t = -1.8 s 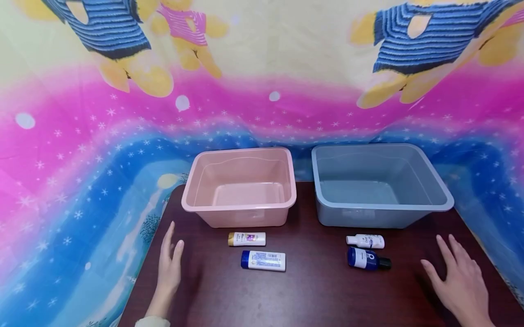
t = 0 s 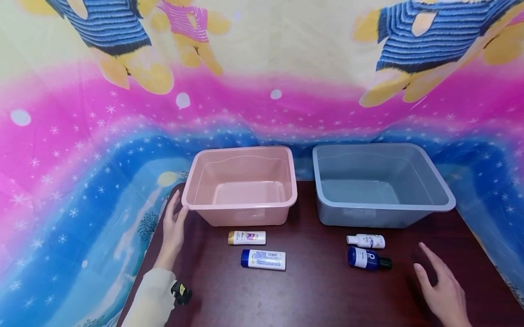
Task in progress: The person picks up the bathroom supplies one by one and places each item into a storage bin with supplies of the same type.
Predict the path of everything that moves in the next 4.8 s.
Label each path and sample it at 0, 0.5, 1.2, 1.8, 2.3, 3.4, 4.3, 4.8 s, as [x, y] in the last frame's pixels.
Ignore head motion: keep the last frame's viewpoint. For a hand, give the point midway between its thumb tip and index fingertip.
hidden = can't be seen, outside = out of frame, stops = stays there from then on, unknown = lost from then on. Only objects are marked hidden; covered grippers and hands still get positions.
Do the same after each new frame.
right hand: [424, 256] [417, 255] [408, 255] [393, 256] [371, 253] [335, 252] [309, 255] [292, 259]

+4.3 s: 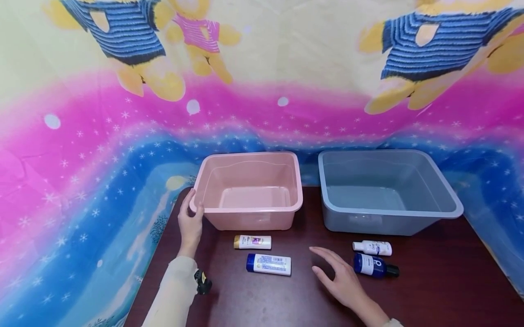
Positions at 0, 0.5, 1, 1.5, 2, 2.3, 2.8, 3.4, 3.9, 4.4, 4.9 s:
right hand: [315, 259] [298, 263] [284, 264] [274, 264] [266, 262] [263, 262] stops

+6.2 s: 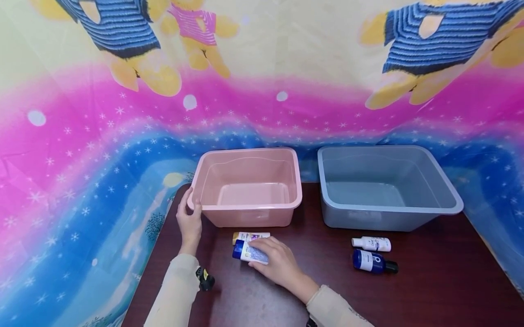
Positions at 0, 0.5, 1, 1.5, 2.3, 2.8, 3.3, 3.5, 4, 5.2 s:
white bottle with blue cap: [254, 253] [250, 248] [243, 239] [237, 233] [233, 224] [232, 216] [232, 210] [231, 207] [232, 198] [236, 187]
right hand: [251, 255] [247, 250] [240, 241] [234, 234] [230, 224] [230, 217] [229, 211] [229, 208] [229, 198] [234, 188]

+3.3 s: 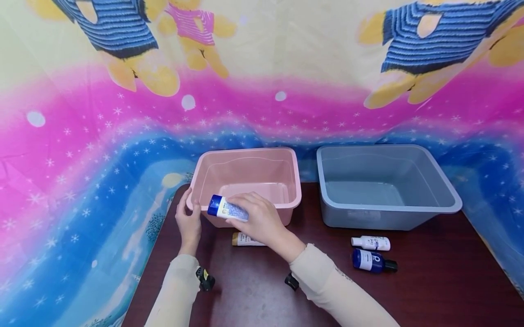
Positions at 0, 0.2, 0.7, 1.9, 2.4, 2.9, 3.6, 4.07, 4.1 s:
white bottle with blue cap: [231, 210] [230, 208] [231, 199] [235, 187] [240, 187] [242, 189] stops
right hand: [228, 211] [228, 208] [228, 199] [233, 188] [238, 189] [242, 190] stops

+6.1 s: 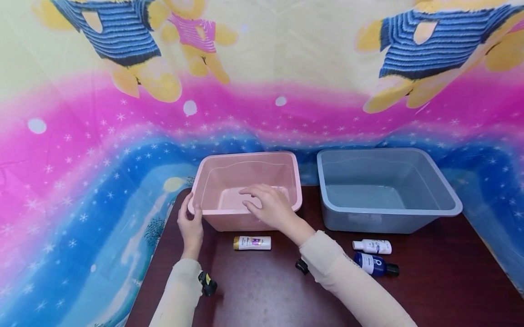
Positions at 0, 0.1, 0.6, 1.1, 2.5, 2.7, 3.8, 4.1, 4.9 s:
right hand: [244, 197] [243, 200] [243, 215] [245, 230] [252, 240] [250, 240] [250, 243] stops

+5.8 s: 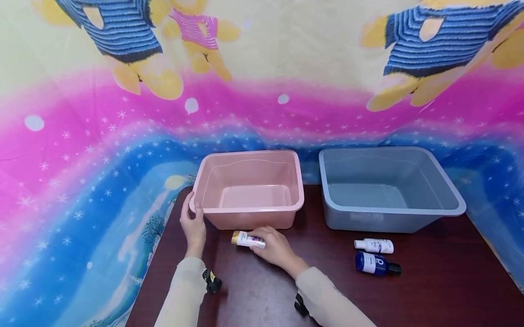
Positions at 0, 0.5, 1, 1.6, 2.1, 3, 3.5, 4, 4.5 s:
white bottle with gold cap: [250, 241] [248, 243] [247, 241] [247, 238] [245, 233] [244, 223] [246, 216] [246, 209] [246, 205]
right hand: [252, 242] [249, 245] [248, 244] [248, 241] [248, 236] [247, 226] [249, 219] [249, 212] [248, 207]

